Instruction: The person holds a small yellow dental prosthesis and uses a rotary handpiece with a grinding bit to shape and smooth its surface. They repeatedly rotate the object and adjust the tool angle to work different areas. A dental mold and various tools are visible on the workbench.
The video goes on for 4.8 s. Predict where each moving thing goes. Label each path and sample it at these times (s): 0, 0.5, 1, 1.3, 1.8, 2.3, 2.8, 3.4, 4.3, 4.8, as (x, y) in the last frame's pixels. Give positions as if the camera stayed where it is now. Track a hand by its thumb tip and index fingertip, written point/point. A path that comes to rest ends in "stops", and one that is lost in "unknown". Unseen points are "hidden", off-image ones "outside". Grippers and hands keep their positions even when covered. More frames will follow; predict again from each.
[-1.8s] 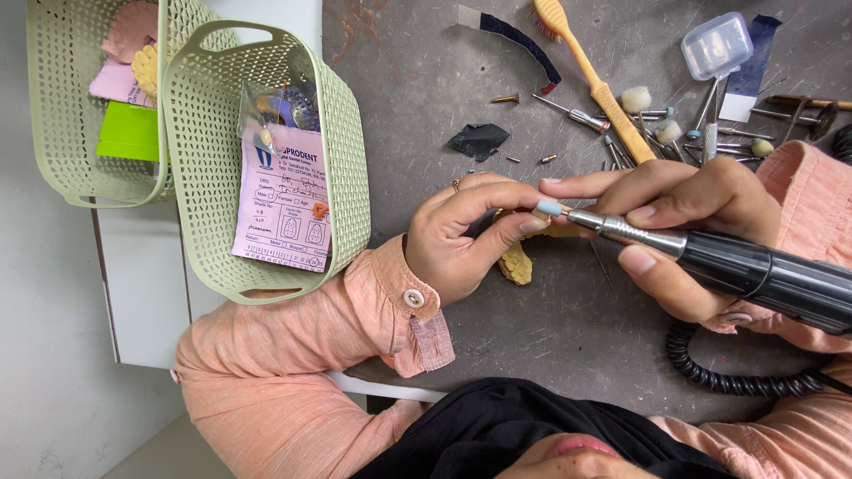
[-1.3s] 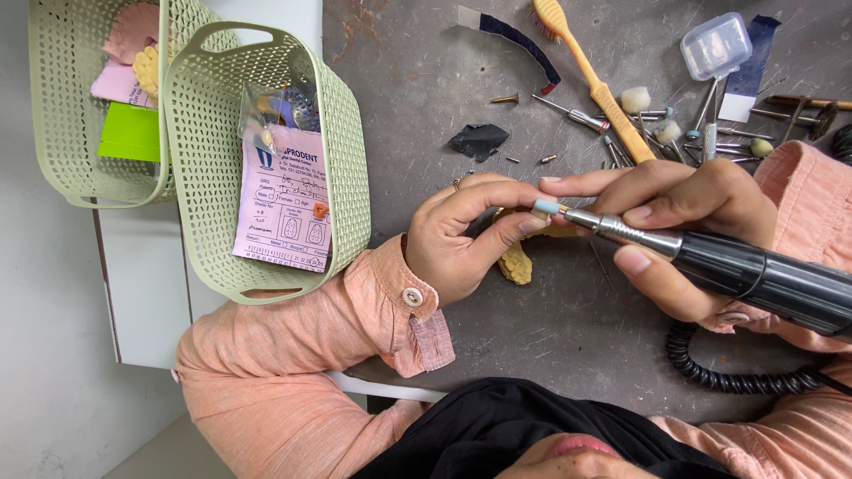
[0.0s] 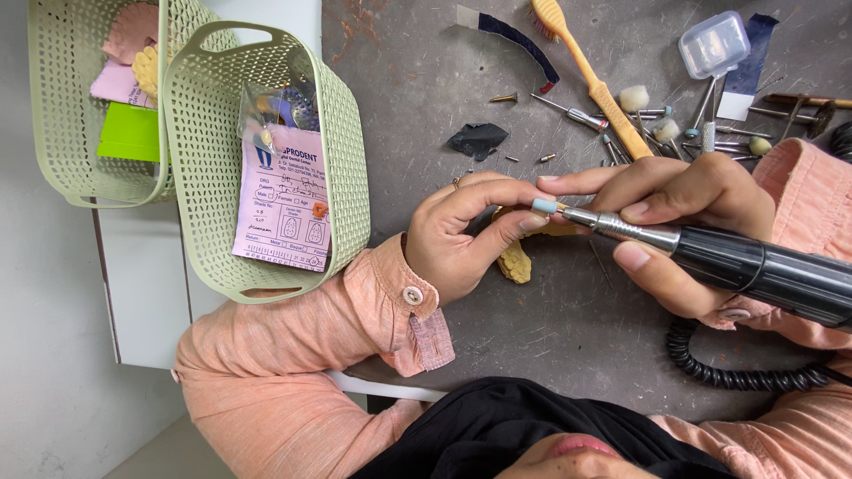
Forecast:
black and silver rotary handpiece: (728, 259) (732, 261) (731, 263) (733, 259) (737, 257) (733, 260) (729, 263) (735, 249) (734, 255) (707, 277)
small yellowish dental crown: (541, 214) (541, 211) (541, 217) (541, 213) (542, 216) (541, 213) (537, 209) (532, 203) (532, 200) (527, 198)
left hand: (534, 223)/(540, 202) (533, 227)/(536, 202) (532, 227)/(538, 206) (534, 227)/(537, 204) (533, 227)/(539, 204) (534, 224)/(540, 202) (532, 222)/(538, 201) (527, 214)/(531, 191) (531, 217)/(523, 186) (526, 209)/(520, 184)
right hand: (624, 247)/(649, 208) (624, 245)/(652, 201) (626, 250)/(651, 211) (629, 245)/(652, 206) (635, 244)/(650, 208) (629, 246)/(654, 206) (624, 249)/(646, 212) (632, 224)/(669, 179) (629, 231)/(669, 181) (610, 261)/(637, 213)

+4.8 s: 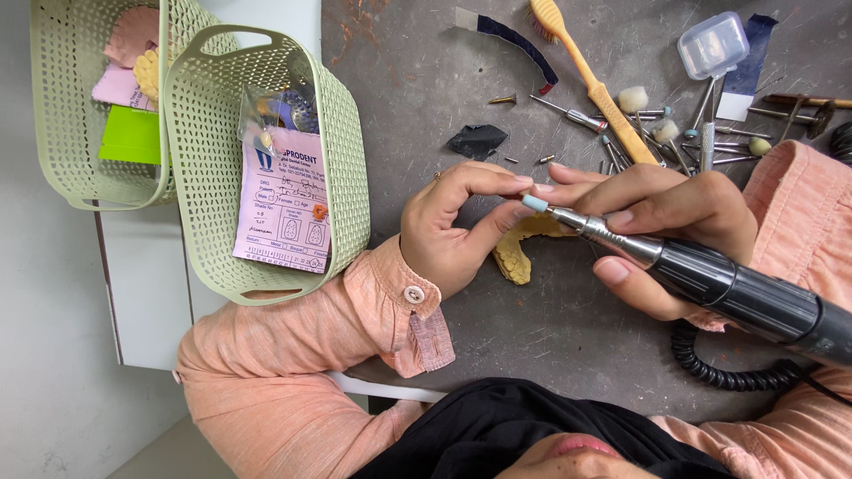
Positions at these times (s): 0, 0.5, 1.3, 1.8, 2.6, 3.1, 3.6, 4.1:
black and silver rotary handpiece: (704, 275) (713, 243) (709, 282) (619, 370) (585, 350) (553, 352) stops
left hand: (524, 210)/(517, 184) (515, 201)/(515, 171) (491, 192)/(493, 179) (490, 177)/(490, 164) (502, 174)/(500, 147) (504, 191)/(507, 174) (512, 201)/(517, 185) (502, 180)/(505, 163)
right hand: (607, 260)/(633, 212) (613, 219)/(653, 169) (596, 262)/(637, 225) (547, 337)/(544, 328) (567, 328)/(524, 305) (575, 193)/(564, 182) (588, 151)/(560, 141) (551, 176)/(545, 165)

